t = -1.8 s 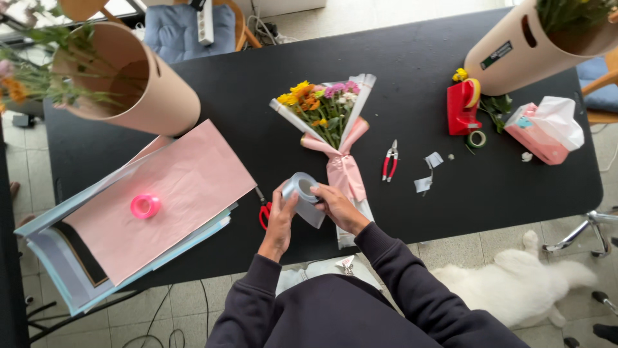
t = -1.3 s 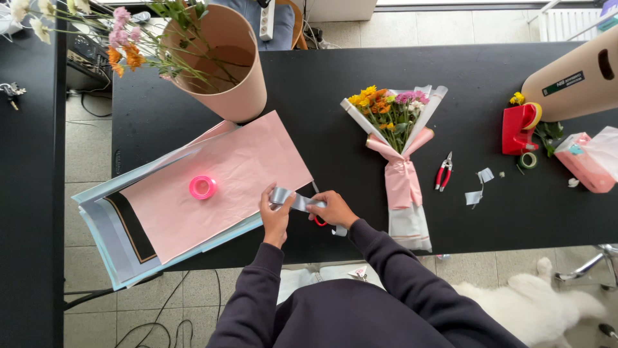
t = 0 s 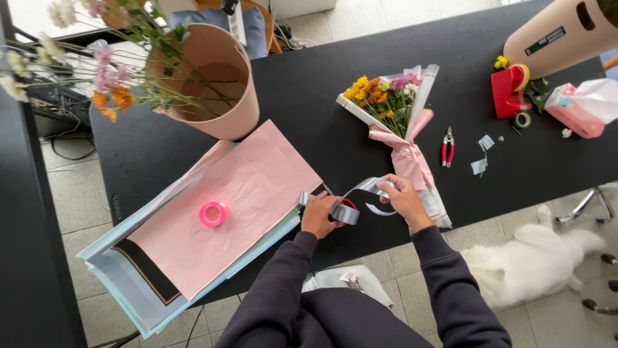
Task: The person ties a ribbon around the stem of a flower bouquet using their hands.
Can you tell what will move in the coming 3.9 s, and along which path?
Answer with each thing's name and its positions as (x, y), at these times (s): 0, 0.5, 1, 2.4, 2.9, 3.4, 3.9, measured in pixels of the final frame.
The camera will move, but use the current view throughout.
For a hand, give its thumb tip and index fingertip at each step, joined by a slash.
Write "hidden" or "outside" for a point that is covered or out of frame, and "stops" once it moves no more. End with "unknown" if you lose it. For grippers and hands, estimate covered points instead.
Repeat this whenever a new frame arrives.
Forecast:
grey-blue ribbon spool: (305, 198) (326, 203) (262, 216) (256, 206) stops
length of grey-blue satin ribbon: (365, 185) (365, 178) (333, 154) (310, 161) (339, 148) (352, 144) (351, 152)
left hand: (343, 226)/(341, 198) (331, 211)/(320, 196) (266, 218)/(263, 203) (314, 195)/(301, 201) (315, 195)/(304, 203) (335, 208)/(328, 207) (334, 201)/(331, 203)
right hand: (377, 183)/(375, 184) (402, 176)/(399, 179) (387, 155)/(387, 158) (324, 181)/(314, 148) (367, 153)/(376, 151) (324, 200)/(322, 203) (329, 201)/(322, 189)

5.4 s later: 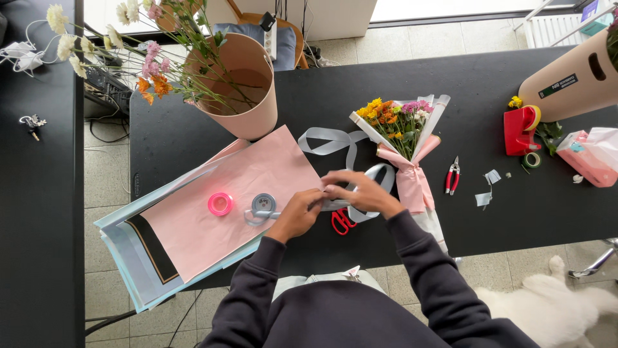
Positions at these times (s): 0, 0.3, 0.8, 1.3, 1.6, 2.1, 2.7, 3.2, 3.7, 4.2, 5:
length of grey-blue satin ribbon: (352, 164) (348, 171) (349, 170) (345, 175) (345, 175) (343, 172) stops
red-handled scissors: (341, 218) (341, 218) (341, 218) (341, 218) (336, 215) (337, 222) (311, 224) (309, 219) (310, 221) (311, 221) (322, 225)
left hand: (322, 201)/(332, 201) (310, 207)/(313, 203) (326, 201)/(326, 203) (298, 200)/(301, 208) (307, 202)/(307, 211) (299, 205)/(300, 207) (296, 203)/(295, 205) (296, 202)/(294, 205) (295, 201)/(294, 204) (296, 205)/(297, 207) (285, 204)/(289, 201)
right hand: (327, 189)/(322, 182) (332, 214)/(332, 211) (325, 209)/(321, 190) (356, 185)/(357, 183) (341, 225)/(341, 217) (336, 232)/(342, 228) (312, 221)/(303, 234) (304, 216)/(301, 228) (300, 222)/(306, 232) (305, 216)/(303, 233) (319, 231)/(331, 230)

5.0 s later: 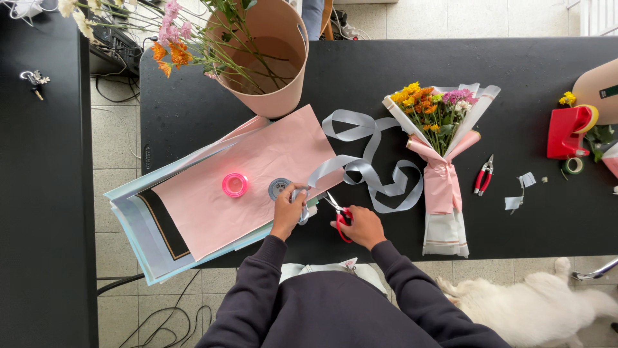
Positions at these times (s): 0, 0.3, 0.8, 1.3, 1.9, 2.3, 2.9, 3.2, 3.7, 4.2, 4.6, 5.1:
length of grey-blue satin ribbon: (367, 160) (367, 160) (368, 160) (368, 161) (375, 177) (430, 167) (493, 158) (504, 170) (407, 209) (403, 200) (384, 188) (356, 187)
left hand: (305, 191)/(309, 189) (308, 190)/(313, 193) (315, 193)/(317, 198) (299, 186)/(268, 173) (357, 168)/(360, 172) (419, 152)/(418, 122) (460, 158)/(440, 140) (523, 181)/(514, 183) (503, 207)/(501, 181) (432, 193)/(427, 172) (443, 202)/(436, 196) (391, 179)/(388, 176)
right hand: (337, 222)/(350, 221) (340, 209)/(345, 205) (319, 194)/(318, 199) (360, 191)/(370, 176) (393, 184)/(400, 185) (498, 144)/(513, 169) outside (551, 169)/(576, 189) (483, 190)/(492, 205) (474, 197)/(488, 207) (460, 200)/(466, 205) (434, 179)/(448, 166)

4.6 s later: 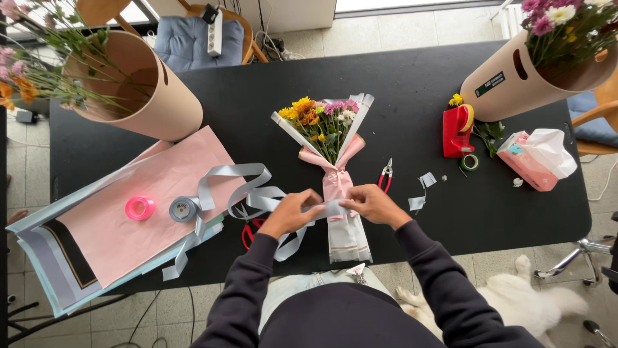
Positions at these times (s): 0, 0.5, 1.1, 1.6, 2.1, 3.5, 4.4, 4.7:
length of grey-blue satin ribbon: (270, 200) (269, 202) (268, 201) (266, 205) (268, 199) (395, 165) (398, 185) (413, 174)
left hand: (323, 209)/(321, 204) (303, 192)/(301, 189) (324, 188)/(325, 183) (323, 188)/(324, 187) (312, 181)/(307, 184) (281, 124)/(281, 119) (305, 135)/(357, 93) (298, 98)/(354, 41)
right hand: (342, 206)/(349, 210) (331, 188)/(353, 174) (342, 178)/(338, 179) (334, 186)/(333, 188) (374, 170)/(371, 173) (481, 76)/(477, 85) (466, 25)/(465, 32) outside

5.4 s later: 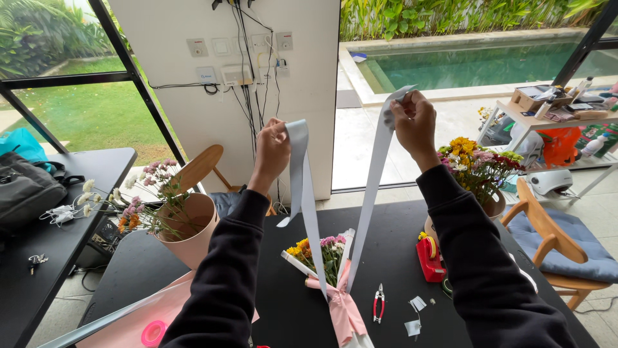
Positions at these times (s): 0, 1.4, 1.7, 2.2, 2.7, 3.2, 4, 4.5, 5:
length of grey-blue satin ribbon: (363, 227) (364, 201) (369, 200) (371, 192) (366, 194) (360, 230) (322, 292) (322, 292) (336, 278)
left hand: (292, 132)/(299, 132) (333, 72)/(324, 91) (347, 64)/(333, 72) (346, 34)/(342, 42) (353, 34)/(354, 59) (345, 133)/(333, 135) (330, 237)/(326, 241) (328, 241)/(324, 247) (332, 259)/(327, 265)
right hand: (396, 101)/(395, 105) (401, 37)/(405, 46) (397, 28)/(402, 37) (390, 32)/(388, 33) (377, 31)/(371, 34) (347, 131)/(342, 136) (344, 238)/(356, 226) (339, 269)/(328, 265) (351, 262)/(343, 259)

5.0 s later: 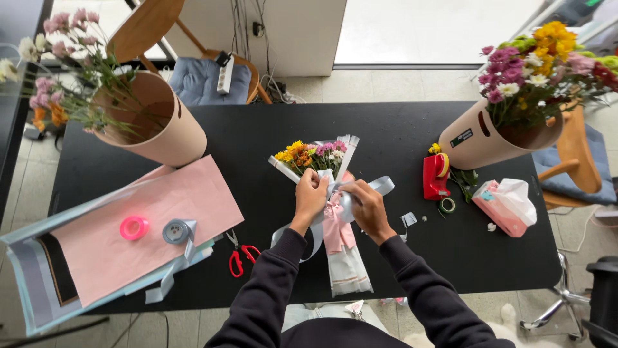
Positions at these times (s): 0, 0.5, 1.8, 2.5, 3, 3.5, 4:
length of grey-blue satin ribbon: (328, 203) (326, 187) (331, 212) stops
left hand: (326, 177)/(320, 182) (221, 214)/(222, 221) (254, 235)/(248, 220) (316, 214)/(318, 215) (300, 218)/(303, 218) (305, 234)/(300, 210) (307, 219)/(308, 219)
right hand: (349, 191)/(340, 189) (458, 180)/(456, 188) (418, 219)/(416, 212) (376, 203)/(377, 195) (372, 205)/(377, 200) (379, 209)/(373, 190) (351, 213)/(349, 208)

